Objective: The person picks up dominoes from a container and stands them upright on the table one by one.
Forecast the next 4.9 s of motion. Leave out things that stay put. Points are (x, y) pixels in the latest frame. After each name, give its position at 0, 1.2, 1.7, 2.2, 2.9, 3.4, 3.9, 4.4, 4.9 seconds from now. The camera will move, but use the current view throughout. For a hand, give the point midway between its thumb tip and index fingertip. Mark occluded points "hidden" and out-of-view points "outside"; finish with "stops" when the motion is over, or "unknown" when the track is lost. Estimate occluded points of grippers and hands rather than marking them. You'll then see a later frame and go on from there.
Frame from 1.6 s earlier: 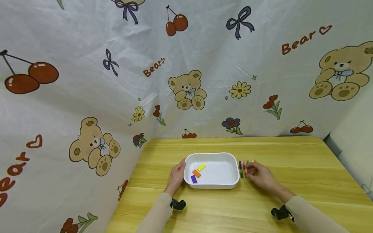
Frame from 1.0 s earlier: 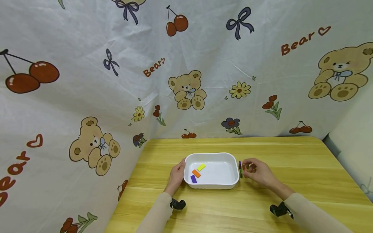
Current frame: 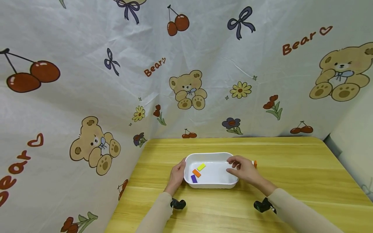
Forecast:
right hand: (230, 167) (211, 167) (206, 168) (202, 168) (201, 169) (202, 172) (204, 171) stops

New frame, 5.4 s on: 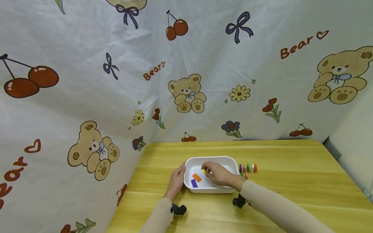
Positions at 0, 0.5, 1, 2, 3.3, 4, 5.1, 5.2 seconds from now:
yellow domino: (205, 171) (212, 172) (217, 172) (235, 164) (251, 169) (252, 174) stops
right hand: (206, 173) (214, 175) (219, 174) (236, 167) (253, 170) (254, 176) stops

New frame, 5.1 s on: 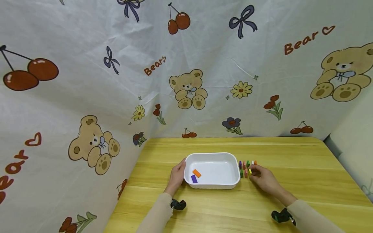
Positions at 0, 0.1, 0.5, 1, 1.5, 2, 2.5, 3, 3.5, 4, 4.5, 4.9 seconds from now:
right hand: (252, 175) (253, 175) (253, 173) (250, 168) (241, 164) (227, 167) (218, 167) (211, 167) (206, 168) (201, 169) (199, 173) (199, 174)

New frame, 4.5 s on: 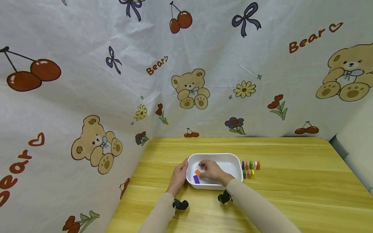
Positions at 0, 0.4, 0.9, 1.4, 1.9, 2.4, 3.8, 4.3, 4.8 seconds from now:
orange domino: (198, 173) (198, 173) (199, 172) (200, 172) (201, 172) (204, 167) (214, 168) (222, 164) (233, 165)
right hand: (201, 173) (201, 174) (201, 174) (202, 174) (204, 173) (205, 168) (216, 172) (224, 169) (234, 168)

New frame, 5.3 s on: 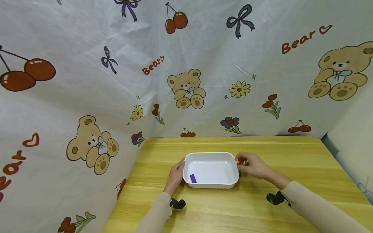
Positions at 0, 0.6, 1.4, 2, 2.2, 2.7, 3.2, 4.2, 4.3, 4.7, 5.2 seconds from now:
orange domino: (238, 161) (244, 164) (253, 166) (253, 170) (253, 171) (252, 171) (252, 172) hidden hidden hidden (251, 174)
right hand: (239, 165) (245, 167) (255, 169) (255, 173) (254, 175) (254, 175) (254, 175) (243, 167) (241, 167) (229, 168) (221, 167)

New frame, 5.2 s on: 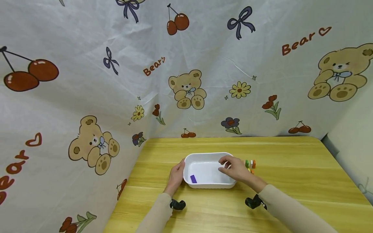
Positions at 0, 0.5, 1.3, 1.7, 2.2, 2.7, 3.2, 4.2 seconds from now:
purple domino: (194, 179) (194, 179) (194, 179) (194, 179) (193, 178) (194, 176) (196, 174) (206, 167)
right hand: (222, 167) (213, 169) (199, 173) (198, 176) (195, 179) (196, 180) (200, 177) (207, 169)

